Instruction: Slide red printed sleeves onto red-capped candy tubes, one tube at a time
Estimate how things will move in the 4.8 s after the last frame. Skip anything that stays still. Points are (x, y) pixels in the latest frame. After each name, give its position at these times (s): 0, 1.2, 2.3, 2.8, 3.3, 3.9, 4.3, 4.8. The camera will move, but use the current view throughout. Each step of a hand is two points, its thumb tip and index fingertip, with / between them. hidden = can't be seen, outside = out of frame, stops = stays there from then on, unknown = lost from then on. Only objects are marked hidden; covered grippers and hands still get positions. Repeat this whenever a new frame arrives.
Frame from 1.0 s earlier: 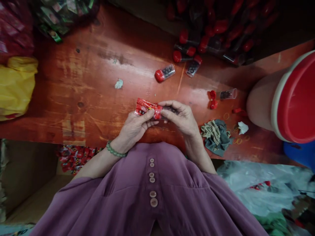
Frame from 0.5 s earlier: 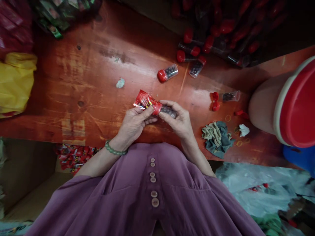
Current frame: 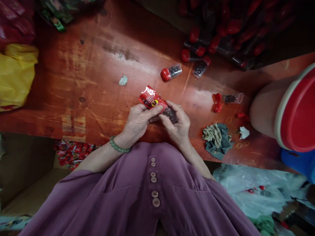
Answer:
red-capped candy tube: (167, 111) (167, 108) (164, 101) (161, 97) (161, 98) (160, 94) (164, 100) (129, 132)
red printed sleeve: (152, 100) (150, 97) (150, 85) (148, 83) (148, 81) (155, 86) (159, 96) (124, 127)
left hand: (165, 105)/(162, 106) (163, 99)/(163, 100) (162, 91)/(161, 91) (162, 91)/(165, 90) (162, 88)/(161, 90) (168, 93)/(162, 93) (166, 102)/(163, 112) (130, 136)/(130, 132)
right hand: (159, 116)/(164, 103) (161, 113)/(166, 99) (161, 108)/(163, 97) (162, 106)/(167, 97) (162, 106)/(167, 100) (162, 104)/(168, 94) (167, 111)/(170, 104) (163, 128)/(165, 118)

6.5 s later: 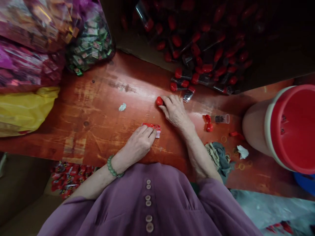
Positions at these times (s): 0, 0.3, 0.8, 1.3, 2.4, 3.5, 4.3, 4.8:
red-capped candy tube: (164, 101) (176, 113) (186, 122) hidden (164, 141) (165, 144) (161, 141) (161, 138)
red printed sleeve: (153, 130) (154, 131) (155, 132) (158, 136) (153, 139) (150, 144) (145, 135) (147, 125)
left hand: (155, 136)/(156, 133) (154, 133)/(154, 135) (154, 132)/(153, 134) (160, 138)/(160, 138) (159, 143)/(159, 142) (159, 146)/(157, 143) (154, 138)/(153, 136) (155, 133)/(152, 129)
right hand: (160, 105)/(159, 98) (180, 108)/(172, 105) (194, 116)/(180, 116) unknown

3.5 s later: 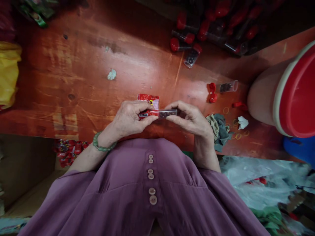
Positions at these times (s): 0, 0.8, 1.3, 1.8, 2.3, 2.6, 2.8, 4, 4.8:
red-capped candy tube: (165, 113) (159, 110) (159, 106) (159, 102) (160, 102) (161, 98) (161, 98) (161, 96) (163, 93)
red printed sleeve: (148, 114) (139, 100) (141, 89) (144, 85) (144, 88) (147, 83) (148, 83) (149, 78) (149, 74)
left hand: (157, 117)/(156, 114) (151, 105)/(150, 105) (152, 98)/(149, 97) (158, 96)/(158, 95) (156, 94)/(154, 91) (160, 90)/(158, 87) (160, 90)/(159, 88) stops
right hand: (165, 117)/(163, 113) (157, 115)/(159, 108) (152, 110)/(156, 103) (156, 106)/(156, 103) (154, 106)/(157, 101) (158, 106)/(162, 90) (158, 106)/(159, 90) (155, 101)/(159, 90) (156, 97)/(161, 89)

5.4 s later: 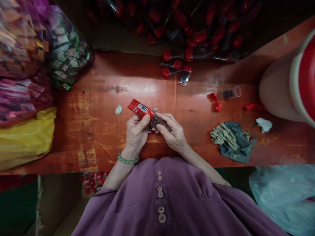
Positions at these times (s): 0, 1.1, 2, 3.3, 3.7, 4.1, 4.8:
red-capped candy tube: (157, 120) (158, 130) hidden hidden hidden hidden hidden
red printed sleeve: (141, 110) (154, 128) hidden hidden hidden hidden hidden
red-capped candy tube: (185, 75) (185, 75) (185, 75) (175, 98) (173, 117) (159, 122) (170, 123)
left hand: (153, 116)/(153, 113) (164, 133)/(165, 128) (119, 171)/(117, 160) (153, 123)/(155, 126) (155, 128)/(155, 129) (152, 128)/(155, 128) (152, 133)/(151, 134)
right hand: (157, 125)/(154, 114) (162, 140)/(169, 132) (157, 132)/(153, 129) (171, 99)/(171, 90) (169, 120)/(167, 108) (160, 124)/(153, 117) (169, 128)/(166, 114)

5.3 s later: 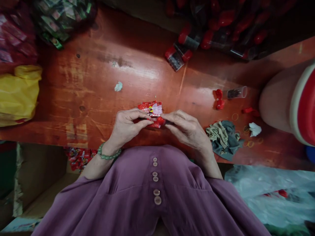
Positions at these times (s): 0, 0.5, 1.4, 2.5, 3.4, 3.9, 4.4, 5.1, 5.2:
red-capped candy tube: (163, 121) (167, 121) (164, 125) (159, 122) (158, 119) (161, 115) (157, 118) (160, 118) (161, 118)
red printed sleeve: (152, 121) (152, 121) (146, 119) (144, 118) (146, 107) (148, 106) (138, 108) (143, 107) (142, 107)
left hand: (153, 120)/(152, 120) (153, 122)/(151, 121) (146, 124)/(152, 117) (153, 119)/(154, 120) (148, 114)/(153, 120) (157, 117)/(157, 121) (150, 111)/(150, 111) (154, 115)/(153, 117) (150, 115)/(149, 114)
right hand: (167, 125)/(158, 115) (168, 127)/(159, 117) (163, 128)/(155, 119) (159, 123)/(152, 114) (159, 120)/(157, 109) (160, 118)/(158, 106) (157, 123)/(156, 109) (158, 121)/(156, 113) (156, 122)/(156, 113)

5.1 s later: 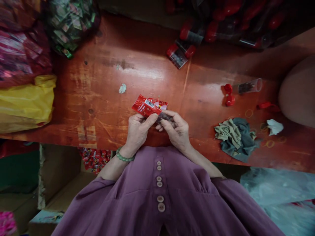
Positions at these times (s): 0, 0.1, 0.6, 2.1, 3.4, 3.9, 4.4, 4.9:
red printed sleeve: (146, 107) (145, 107) (149, 116) hidden hidden hidden hidden hidden
red-capped candy tube: (177, 56) (177, 56) (177, 56) (177, 56) (175, 56) (168, 94) (155, 116) (154, 110)
red printed sleeve: hidden hidden hidden (146, 127) (143, 128) (140, 119) (141, 122) (143, 122)
left hand: (157, 114)/(156, 116) (153, 114)/(152, 114) (155, 122)/(157, 121) (95, 167)/(87, 168) (143, 125)/(147, 128) (143, 120)/(142, 121) (145, 124)/(147, 123) (147, 125)/(142, 127)
right hand: (161, 121)/(159, 112) (159, 122)/(159, 113) (156, 128)/(160, 119) (151, 121)/(151, 124) (166, 60)/(174, 50) (172, 87)/(167, 84) (144, 122)/(151, 115) (148, 117)/(150, 110)

